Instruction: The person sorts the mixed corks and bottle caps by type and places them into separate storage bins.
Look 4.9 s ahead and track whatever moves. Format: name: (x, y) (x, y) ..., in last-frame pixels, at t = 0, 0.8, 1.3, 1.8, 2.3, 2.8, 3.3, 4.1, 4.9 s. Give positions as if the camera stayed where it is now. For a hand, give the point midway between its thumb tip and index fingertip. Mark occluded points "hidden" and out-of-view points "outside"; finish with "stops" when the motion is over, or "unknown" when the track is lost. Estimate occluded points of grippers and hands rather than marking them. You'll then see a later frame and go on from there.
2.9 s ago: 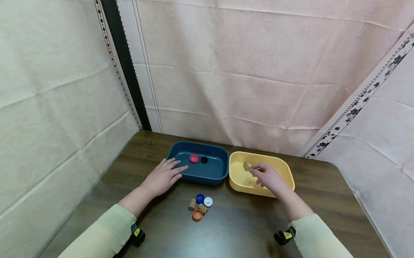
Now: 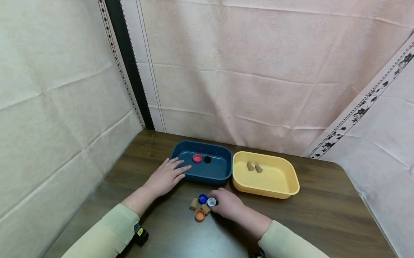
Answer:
white bottle cap: (212, 201) (215, 196) (215, 185) (216, 169) (211, 161) hidden hidden hidden (216, 162)
right hand: (208, 204) (211, 198) (212, 186) (214, 170) (210, 163) (213, 162) (213, 162) (213, 161) (213, 166)

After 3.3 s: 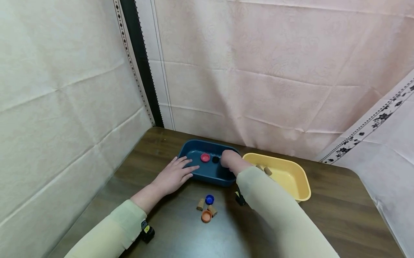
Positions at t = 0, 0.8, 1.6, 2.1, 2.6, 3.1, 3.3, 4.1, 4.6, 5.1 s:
tan cork: (212, 211) (212, 211) (212, 211) (212, 211) (212, 211) (212, 211) (212, 210) (212, 209) (216, 207) (226, 195)
right hand: (221, 163) (222, 161) (221, 167) (225, 190) (217, 202) (210, 208) (208, 210) (208, 211) (212, 207) (222, 193)

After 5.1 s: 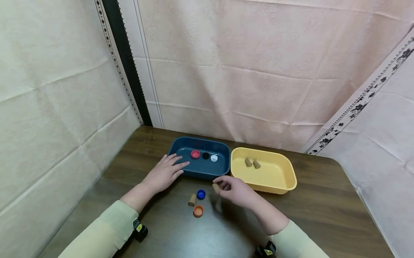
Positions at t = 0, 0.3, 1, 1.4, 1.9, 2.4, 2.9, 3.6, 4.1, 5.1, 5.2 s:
tan cork: (217, 188) (221, 185) (251, 163) (260, 155) (267, 158) (267, 163) (267, 167) (266, 167) stops
right hand: (213, 187) (218, 183) (249, 162) (258, 153) (264, 156) (265, 164) (266, 168) (267, 166) (267, 162) (246, 194) (245, 197)

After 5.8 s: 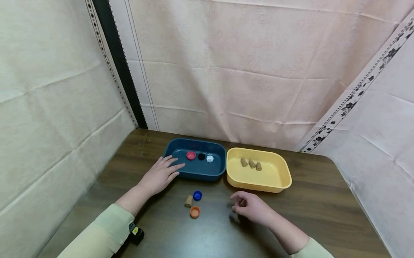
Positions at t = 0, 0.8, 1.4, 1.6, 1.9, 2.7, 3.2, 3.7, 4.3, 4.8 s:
orange bottle cap: (195, 212) (195, 212) (195, 212) (195, 212) (195, 212) (197, 207) (202, 189) (200, 170) (193, 157) (190, 164)
right hand: (229, 204) (197, 209) (191, 213) (191, 214) (190, 213) (193, 207) (198, 190) (197, 172) (192, 158) (188, 165)

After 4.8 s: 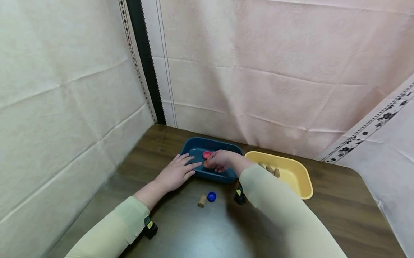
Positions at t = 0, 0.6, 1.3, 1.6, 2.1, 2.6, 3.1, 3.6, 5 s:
right hand: (204, 165) (200, 165) (206, 163) (209, 158) (212, 168) (215, 187) (215, 192) (210, 196) (211, 198)

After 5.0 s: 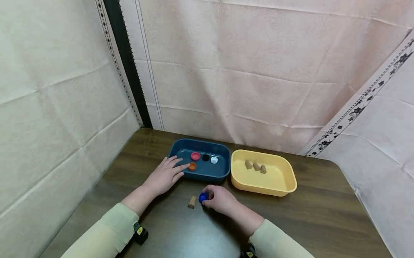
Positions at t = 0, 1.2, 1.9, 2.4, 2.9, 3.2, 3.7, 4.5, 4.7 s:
blue bottle cap: (203, 198) (206, 177) (202, 164) (202, 163) (203, 165) stops
right hand: (200, 198) (205, 177) (201, 163) (202, 163) (201, 165) (201, 164) (203, 160) (212, 177) (214, 185)

